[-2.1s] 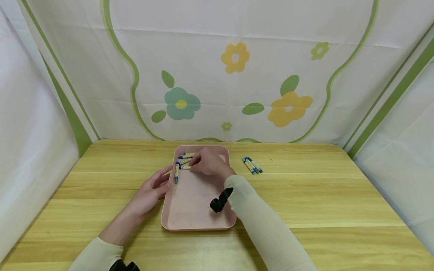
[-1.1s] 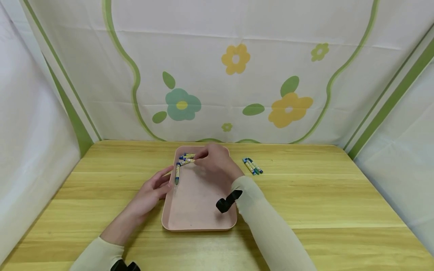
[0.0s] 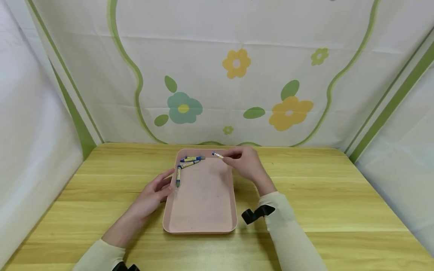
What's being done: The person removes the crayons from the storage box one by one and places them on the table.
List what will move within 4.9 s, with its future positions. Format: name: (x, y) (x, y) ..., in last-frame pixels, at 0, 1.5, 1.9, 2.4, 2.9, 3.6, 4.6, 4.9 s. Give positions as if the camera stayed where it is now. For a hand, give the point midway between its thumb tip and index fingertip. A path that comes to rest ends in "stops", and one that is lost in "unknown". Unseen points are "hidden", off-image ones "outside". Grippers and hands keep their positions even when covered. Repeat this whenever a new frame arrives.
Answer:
white crayon with yellow wrapper: (221, 157) (253, 155) (258, 156) (259, 161) (259, 165) stops
right hand: (222, 158) (254, 156) (260, 157) (261, 162) (260, 166) (259, 167) (259, 159) (259, 156)

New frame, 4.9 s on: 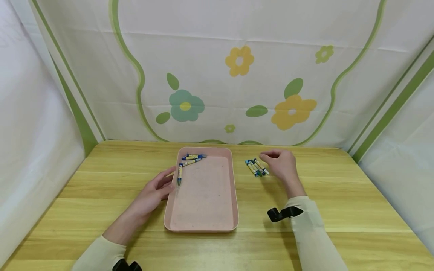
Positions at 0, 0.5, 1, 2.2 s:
right hand: (261, 155) (258, 153) (250, 152) (216, 148)

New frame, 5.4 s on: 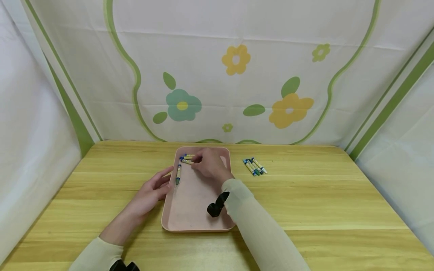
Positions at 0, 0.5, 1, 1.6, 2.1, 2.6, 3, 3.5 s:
teal-blue crayon with yellow wrapper: (190, 163) (190, 163) (190, 162) (192, 158) (196, 152) (205, 149) (212, 149) (221, 150)
right hand: (190, 165) (190, 166) (191, 165) (193, 160) (197, 154) (206, 151) (214, 151) (224, 152)

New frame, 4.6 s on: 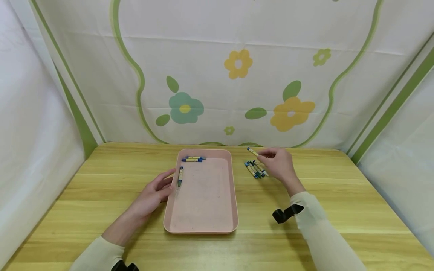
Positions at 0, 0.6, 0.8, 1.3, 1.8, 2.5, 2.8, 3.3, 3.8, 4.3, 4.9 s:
teal-blue crayon with yellow wrapper: (256, 154) (265, 157) (266, 160) (265, 167) stops
right hand: (258, 156) (268, 160) (269, 163) (267, 168) (267, 169) (267, 167) (266, 162) (259, 156) (252, 152) (241, 151) (225, 149)

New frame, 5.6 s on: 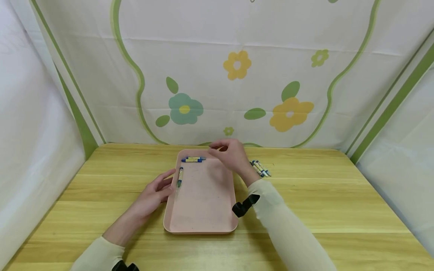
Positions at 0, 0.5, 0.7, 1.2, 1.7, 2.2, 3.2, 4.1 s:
right hand: (207, 150) (197, 150) (196, 149) (196, 150) (193, 154) (193, 160) (194, 166) (197, 162)

